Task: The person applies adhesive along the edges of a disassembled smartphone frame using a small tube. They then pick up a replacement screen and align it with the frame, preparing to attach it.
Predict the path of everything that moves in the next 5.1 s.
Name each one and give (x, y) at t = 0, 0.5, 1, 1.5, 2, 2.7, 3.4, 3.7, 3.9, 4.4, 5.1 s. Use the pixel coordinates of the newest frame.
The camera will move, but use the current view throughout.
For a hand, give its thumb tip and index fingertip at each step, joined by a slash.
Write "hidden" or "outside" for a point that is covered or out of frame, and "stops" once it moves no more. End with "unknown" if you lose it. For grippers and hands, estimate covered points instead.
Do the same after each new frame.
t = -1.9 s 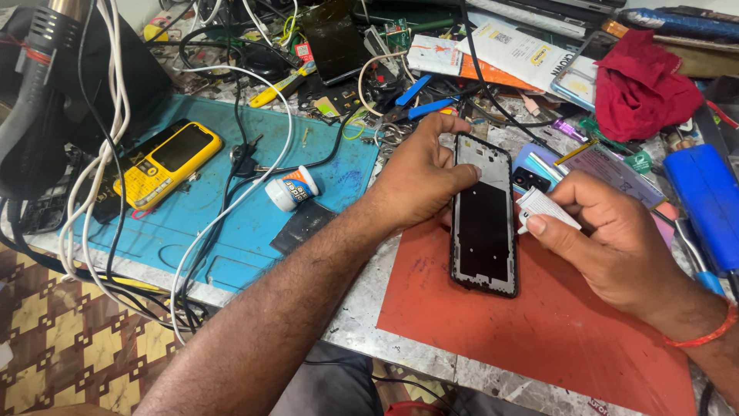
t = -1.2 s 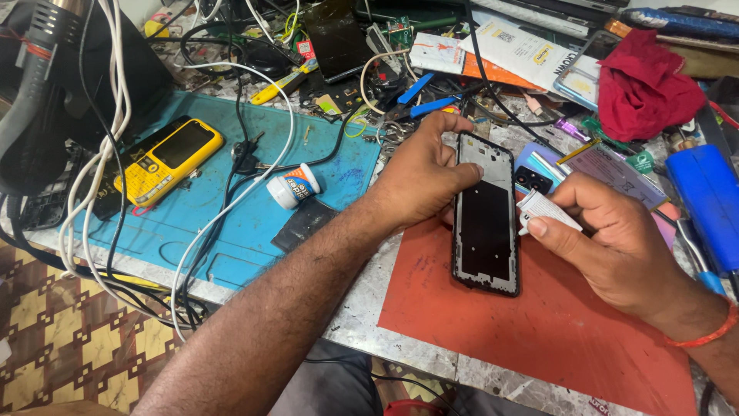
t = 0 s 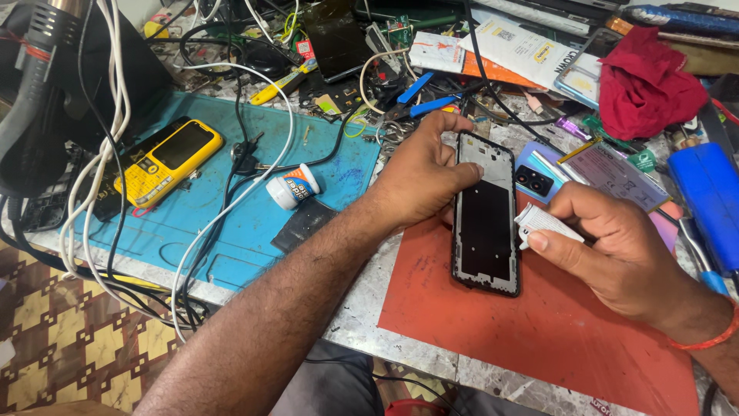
disassembled smartphone frame: (485, 214) (504, 174) (489, 175) (478, 172) stops
small white adhesive tube: (546, 226) (596, 155) (559, 194) (540, 195) (542, 201) (540, 201) (542, 208) (539, 208) (537, 206) (540, 211) (541, 212)
left hand: (479, 170)/(469, 130) (492, 140)/(479, 96) (481, 144)/(469, 93) (470, 146)/(459, 94) stops
right hand: (537, 242)/(546, 244) (606, 163)/(593, 160) (557, 204)/(562, 199) (535, 209)/(539, 204) (537, 212)/(543, 210) (533, 214)/(538, 210) (537, 221)/(542, 220) (533, 221)/(537, 218) (532, 219)/(537, 215) (534, 224)/(540, 221) (535, 226)/(540, 224)

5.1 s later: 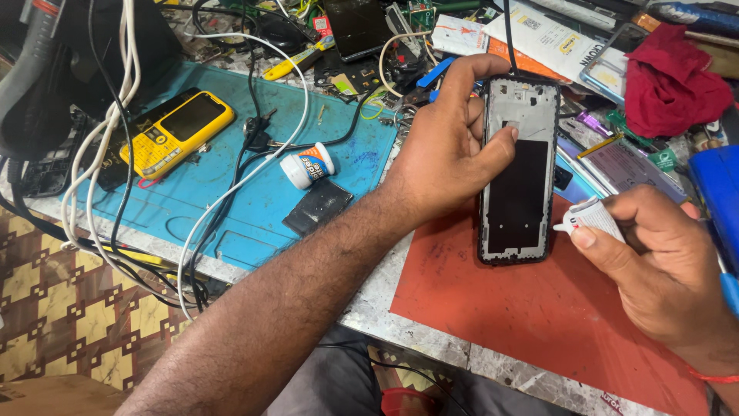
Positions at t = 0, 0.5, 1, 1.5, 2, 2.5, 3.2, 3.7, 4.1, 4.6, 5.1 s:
disassembled smartphone frame: (518, 171) (520, 171) (518, 172) (519, 172) (518, 173) (516, 174) (529, 174) (542, 178) (530, 204) (518, 231) (510, 230)
small white adhesive tube: (592, 220) (591, 226) (587, 231) (587, 236) (585, 243) (581, 245) (683, 175) outside (733, 177) (694, 214) (671, 211)
left hand: (511, 134)/(497, 64) (511, 135)/(498, 66) (508, 136)/(496, 68) (508, 136)/(497, 67) (509, 137)/(498, 69) (508, 138)/(494, 71) (521, 131)/(508, 61) (529, 127)/(506, 80) (503, 172)/(479, 98) (495, 227)/(444, 142) (486, 228)/(437, 141)
right hand: (584, 237)/(589, 234) (585, 244)/(588, 238) (580, 250)/(582, 247) (580, 256)/(583, 252) (577, 262)/(578, 256) (573, 265)/(580, 263) (686, 195)/(682, 167) outside (736, 190)/(712, 145) (679, 227)/(673, 197) (664, 220)/(627, 209)

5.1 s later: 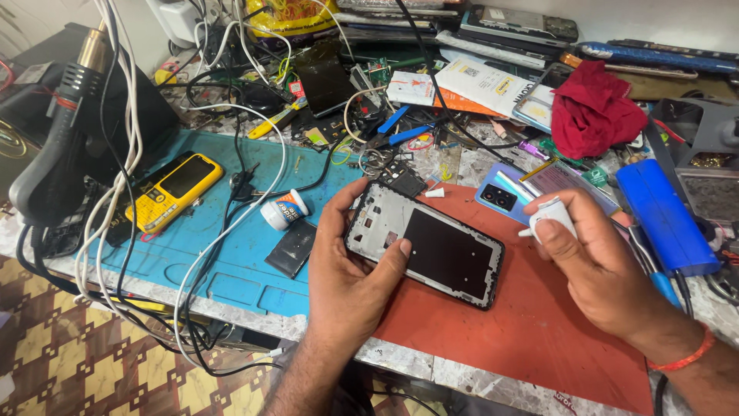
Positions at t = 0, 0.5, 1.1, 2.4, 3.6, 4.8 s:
disassembled smartphone frame: (425, 244) (420, 245) (414, 244) (412, 247) (427, 261) (438, 280)
small white adhesive tube: (552, 220) (528, 225) (518, 228) (518, 243) (539, 244) (544, 274)
left hand: (407, 244)/(366, 183) (400, 246)/(362, 186) (395, 246)/(358, 188) (396, 245)/(357, 188) (393, 247)/(371, 202) (391, 258)/(378, 208)
right hand: (545, 227)/(527, 221) (513, 236)/(511, 225) (504, 239)/(507, 233) (501, 249)/(499, 243) (517, 265)/(515, 221) (537, 295)/(564, 260)

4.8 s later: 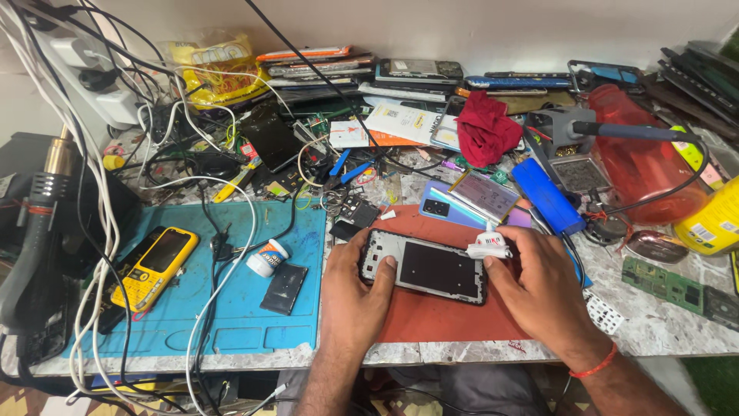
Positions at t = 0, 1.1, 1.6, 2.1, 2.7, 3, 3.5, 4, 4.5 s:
disassembled smartphone frame: (424, 267) (426, 270) (428, 262) (435, 278) (449, 286) (451, 274) stops
small white adhesive tube: (490, 246) (536, 234) (540, 230) (550, 223) (557, 219) (532, 213) (484, 200) (483, 204) (486, 214)
left hand: (387, 261)/(369, 228) (392, 272)/(367, 228) (406, 225)/(386, 185) (463, 238)/(464, 208) (480, 255)/(479, 226) (455, 229)/(453, 204) (488, 196)/(477, 195) (481, 208)/(478, 195) (492, 224)/(475, 199)
right hand: (489, 261)/(499, 233) (536, 246)/(539, 217) (539, 240)/(544, 213) (549, 235)/(546, 205) (572, 229)/(558, 206) (551, 220)/(529, 201) (499, 202)/(492, 211) (490, 206)/(482, 197) (500, 204)/(496, 203)

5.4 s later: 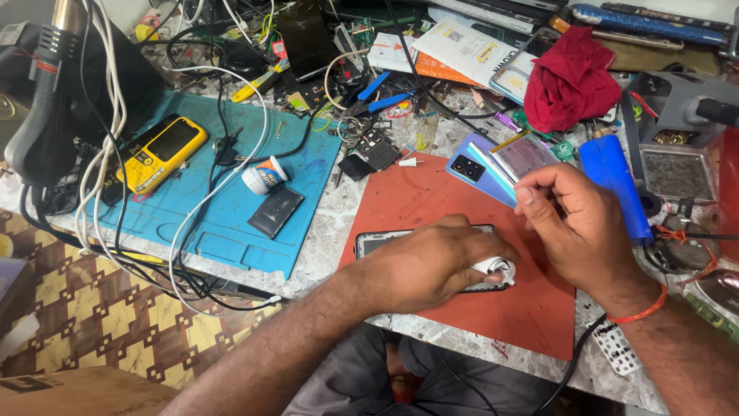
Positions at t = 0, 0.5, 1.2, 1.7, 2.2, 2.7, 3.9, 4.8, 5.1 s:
left hand: (488, 283)/(513, 256) (482, 276)/(511, 262) (465, 281)/(494, 258) (467, 279)/(496, 262) (474, 280)/(496, 261) (484, 277)/(502, 261) (486, 273)/(505, 259) (486, 276)/(502, 262) (485, 279)/(503, 265)
right hand: (521, 194)/(522, 194) (521, 192)/(523, 192) (618, 228)/(596, 223) (598, 306)/(595, 293) (584, 307)/(579, 291) (585, 310)/(580, 294) (587, 310)/(582, 295) (582, 313)/(576, 295) (579, 312)/(576, 297)

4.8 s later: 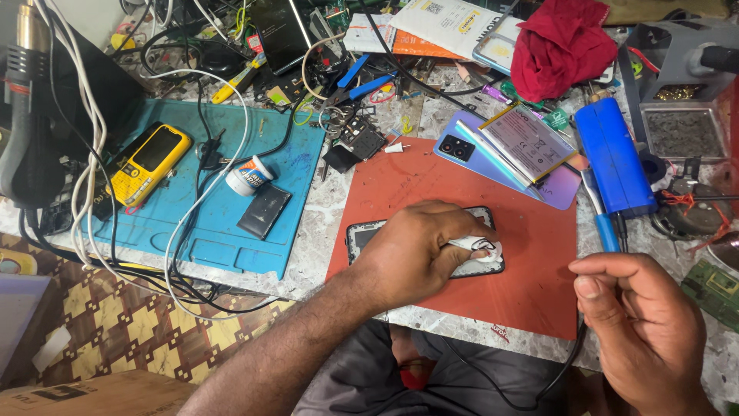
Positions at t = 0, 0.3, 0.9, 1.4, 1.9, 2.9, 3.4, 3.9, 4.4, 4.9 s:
small white adhesive tube: (473, 245) (472, 247) (471, 249) (473, 244) (471, 242) (471, 241) (468, 201) (485, 181) (498, 178) (491, 175)
left hand: (475, 255)/(491, 240) (475, 259)/(492, 243) (470, 259)/(490, 242) (477, 254)/(489, 237) (467, 254)/(487, 235) (470, 251)/(488, 234) (480, 219)/(494, 183) (490, 206)/(499, 88) (496, 162)/(480, 162) (487, 182)/(479, 150)
right hand: (581, 285)/(575, 267) (578, 285)/(575, 269) (577, 286)/(573, 268) (579, 285)/(574, 267) (577, 286)/(574, 267) (577, 285)/(573, 267) (593, 275)/(582, 259) (498, 188)/(491, 156) (507, 176)/(507, 162) (502, 199)/(501, 169)

